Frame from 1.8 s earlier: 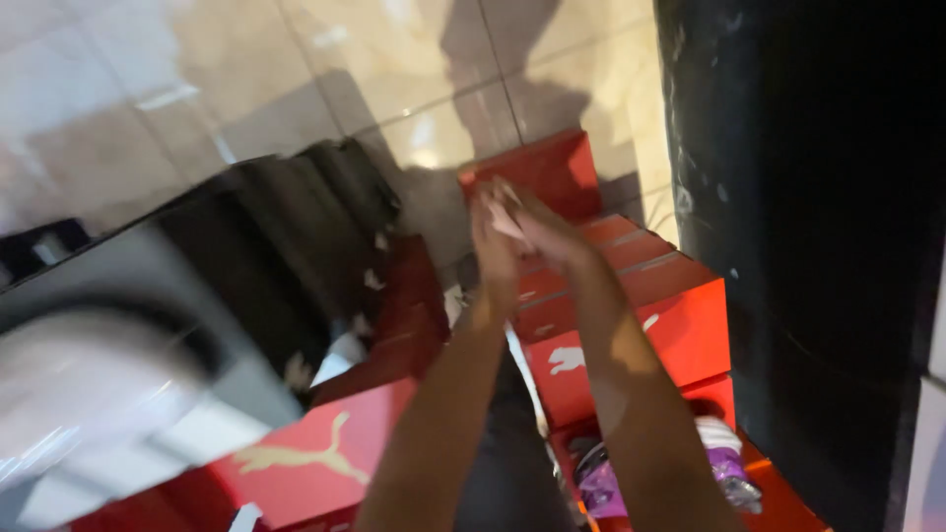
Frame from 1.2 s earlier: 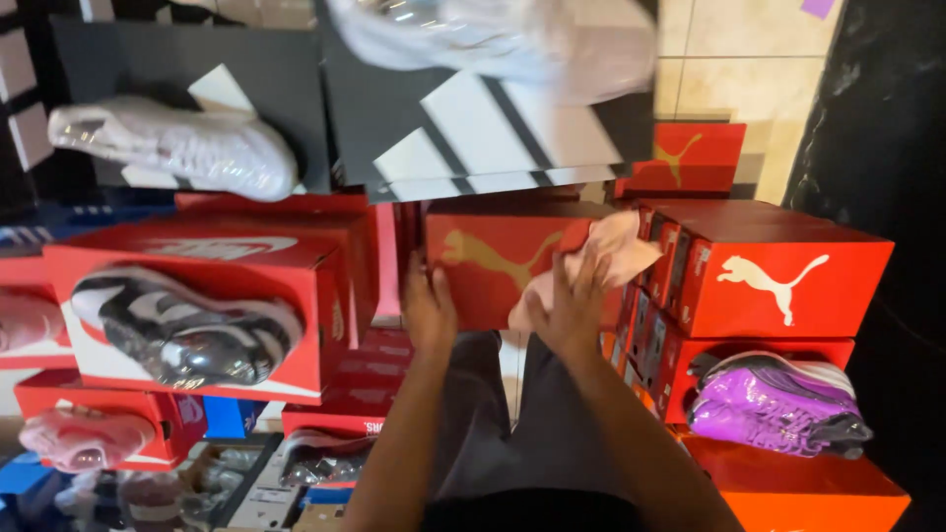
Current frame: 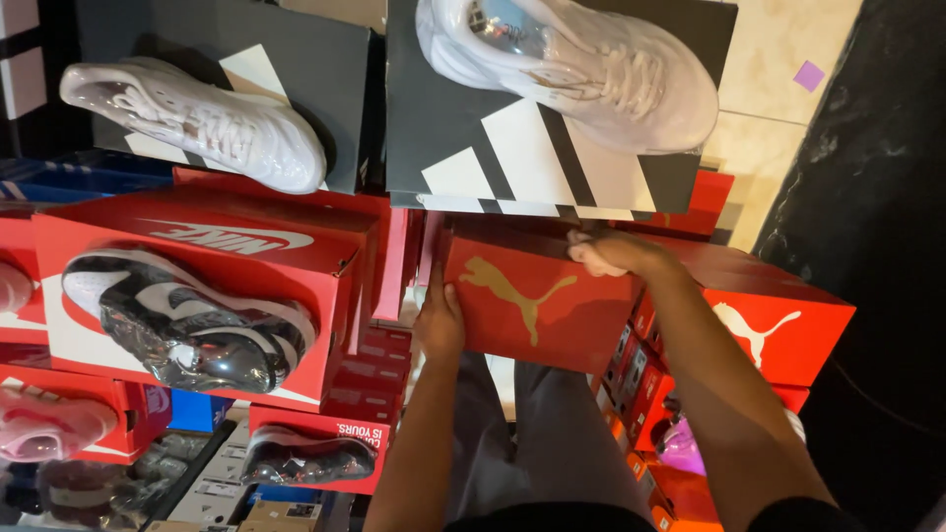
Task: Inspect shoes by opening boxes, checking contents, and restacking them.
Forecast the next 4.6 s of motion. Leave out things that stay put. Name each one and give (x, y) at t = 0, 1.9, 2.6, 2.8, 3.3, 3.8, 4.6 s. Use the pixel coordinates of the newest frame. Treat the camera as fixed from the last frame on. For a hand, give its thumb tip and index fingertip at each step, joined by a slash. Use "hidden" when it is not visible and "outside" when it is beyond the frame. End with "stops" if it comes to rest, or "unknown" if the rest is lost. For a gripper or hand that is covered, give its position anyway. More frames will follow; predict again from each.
pink cloth: (594, 254) (628, 288) (639, 293) (614, 350) (503, 347) (501, 344) (439, 290)
left hand: (449, 287)/(438, 263) (449, 284)/(437, 256) (455, 279)/(443, 253) (452, 277)/(438, 250) (456, 274)/(445, 249) (453, 281)/(439, 255) (450, 329)/(452, 319)
right hand: (573, 257)/(588, 271) (590, 302)/(612, 276) (625, 273)/(635, 260) (627, 334)/(621, 327) (523, 328)/(507, 290) (459, 346)/(461, 344) (579, 350)/(630, 312)

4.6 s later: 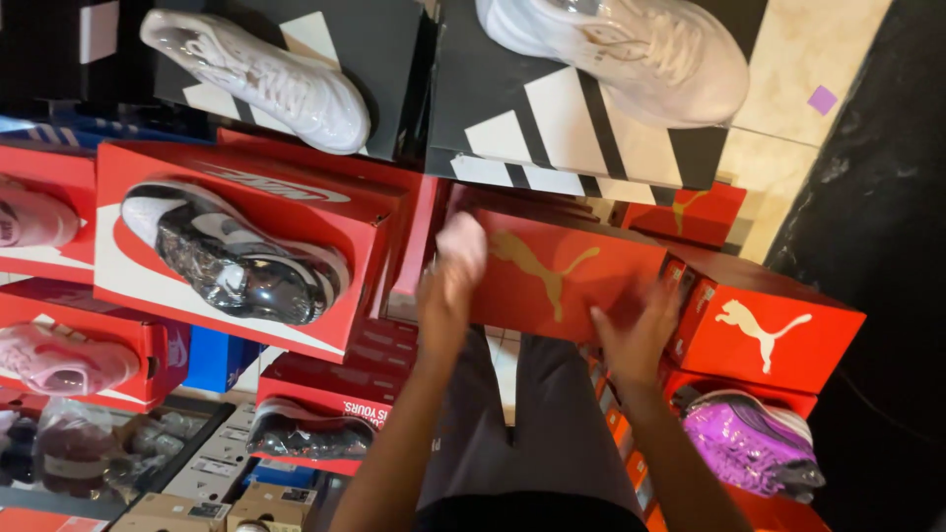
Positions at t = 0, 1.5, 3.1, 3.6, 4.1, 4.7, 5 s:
pink cloth: (461, 245) (563, 221) (456, 199) (486, 214) (411, 340) (438, 337) (458, 365)
red Puma shoebox with gold logo: (559, 278) (570, 241) (561, 242) (557, 248) (543, 277) (554, 283) (589, 290)
left hand: (470, 282)/(471, 275) (613, 251)/(611, 230) (482, 224)/(479, 202) (519, 229)/(506, 214) (392, 319)/(390, 312) (471, 284)/(443, 271) (490, 317)/(468, 318)
right hand: (588, 318)/(638, 284) (663, 249)/(680, 224) (649, 266)/(652, 256) (650, 265)/(652, 252) (660, 337)/(648, 318) (600, 293)/(632, 273) (656, 301)/(674, 272)

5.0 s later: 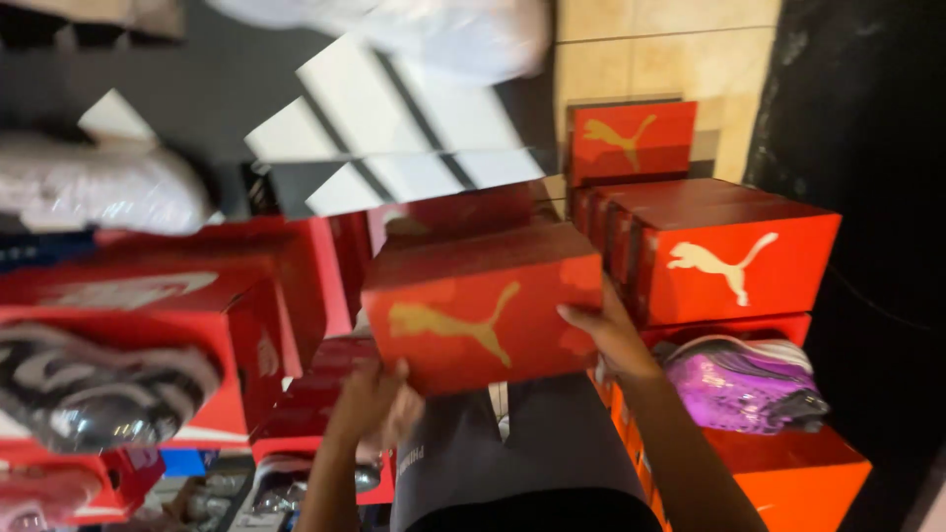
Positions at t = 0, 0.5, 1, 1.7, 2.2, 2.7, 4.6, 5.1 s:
pink cloth: (396, 417) (648, 237) (621, 152) (621, 148) (622, 138) (677, 105) (561, 211) (595, 197)
red Puma shoebox with gold logo: (485, 315) (831, 104) (739, 52) (711, 63) (706, 50) (685, 156) stops
red Puma shoebox with gold logo: (455, 214) (455, 214) (455, 214) (455, 214) (455, 214) (455, 214) (537, 261) (544, 259)
left hand: (413, 362)/(401, 364) (659, 205)/(655, 170) (628, 101)/(625, 110) (628, 105)/(614, 101) (624, 96)/(619, 90) (632, 113)/(645, 106) (498, 265)/(461, 257) (499, 261)/(462, 254)
right hand: (557, 306)/(579, 263) (937, 103)/(918, 95) (782, 62)/(788, 58) (740, 75)/(753, 69) (731, 70)/(743, 61) (698, 76)/(689, 74) (549, 221)/(552, 199) (581, 209)/(595, 203)

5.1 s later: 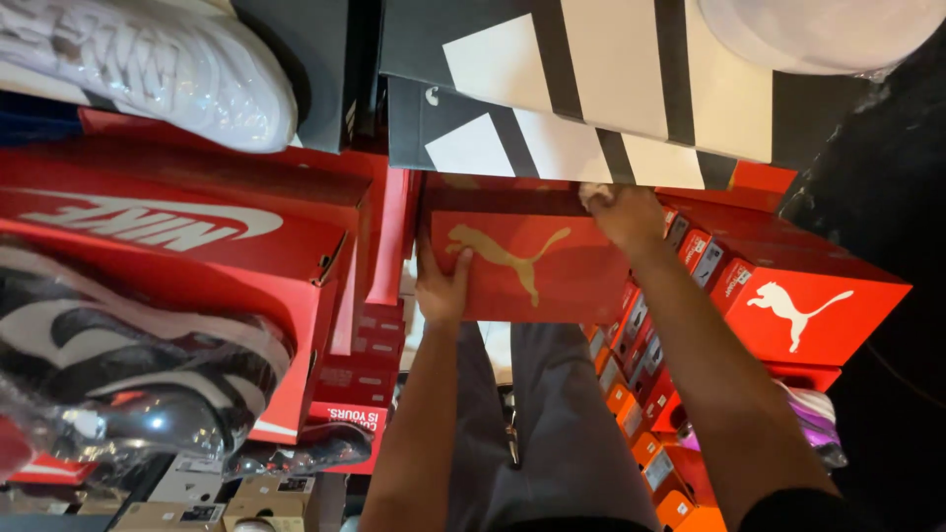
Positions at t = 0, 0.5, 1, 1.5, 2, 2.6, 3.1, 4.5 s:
pink cloth: (596, 195) (546, 278) (503, 272) (635, 212) (582, 314) (486, 367) (443, 310) (369, 170)
red Puma shoebox with gold logo: (525, 262) (529, 260) (533, 257) (523, 258) (526, 254) (533, 263) (525, 265) (537, 232)
left hand: (468, 252)/(422, 233) (447, 253)/(425, 235) (441, 249)/(423, 233) (454, 247)/(416, 233) (457, 244)/(423, 233) (463, 293)/(434, 267) (430, 293)/(412, 281) (487, 231)/(429, 206)
right hand: (577, 206)/(593, 201) (552, 305)/(540, 291) (511, 309)/(505, 285) (633, 203)/(634, 219) (600, 284)/(584, 256) (497, 345)/(491, 367) (572, 276)/(653, 235) (633, 235)/(658, 193)

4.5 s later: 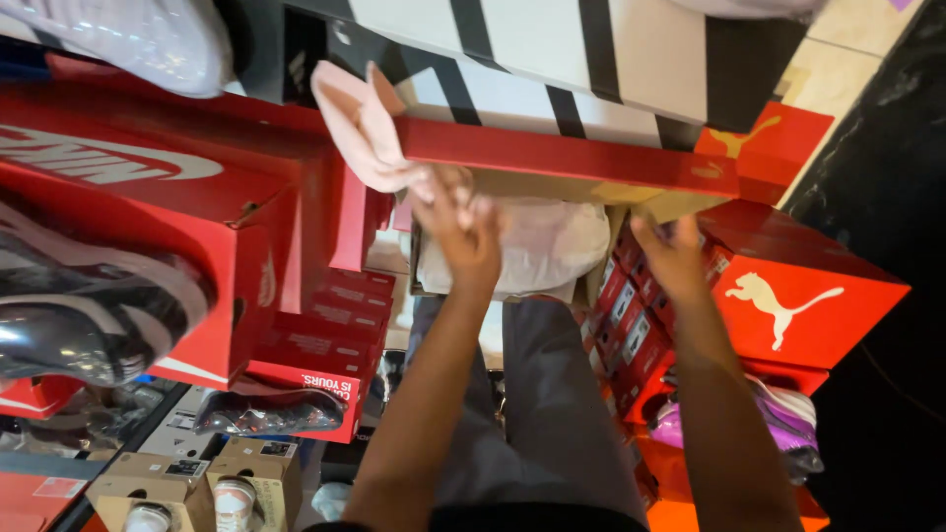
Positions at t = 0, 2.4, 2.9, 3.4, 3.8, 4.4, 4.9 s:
pink cloth: (370, 133) (570, 210) (321, 359) (426, 339) (577, 420) (668, 222) (647, 213)
red Puma shoebox with gold logo: (540, 214) (521, 202) (517, 227) (542, 247) (828, 331) (839, 147) (795, 134)
left hand: (479, 204)/(426, 175) (562, 215)/(562, 214) (383, 305)/(376, 308) (437, 278)/(412, 261) (597, 356)/(582, 332) (706, 164)/(680, 170) (679, 167)/(657, 169)
right hand: (634, 226)/(664, 186) (628, 210)/(620, 221) (601, 246)/(629, 219) (610, 261)/(642, 222) outside (916, 146)/(927, 135) (818, 164)/(893, 148)

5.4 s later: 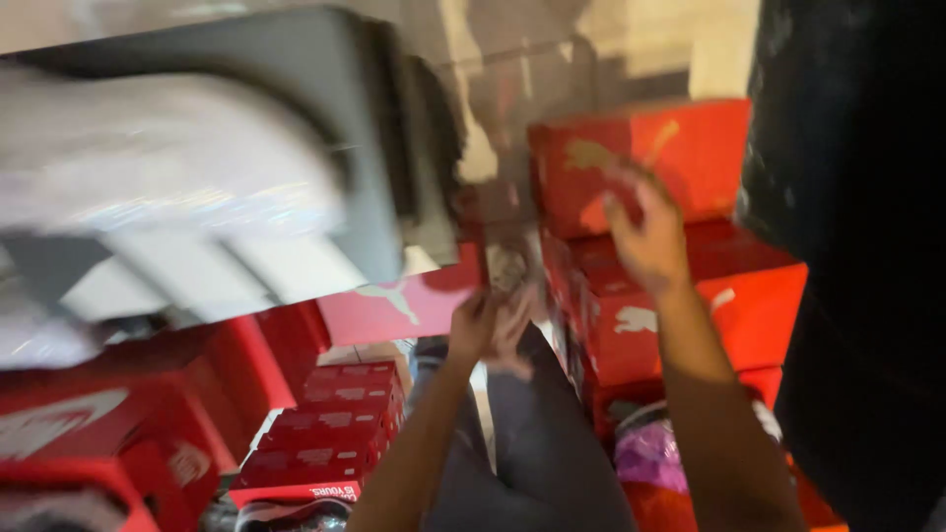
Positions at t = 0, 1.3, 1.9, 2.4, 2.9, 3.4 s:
pink cloth: (510, 325) outside outside outside outside outside
white plastic-wrapped sneaker: (148, 155) outside outside outside outside outside
left hand: (495, 293)/(497, 300) outside outside outside outside outside
right hand: (609, 192)/(615, 165) outside outside outside outside outside

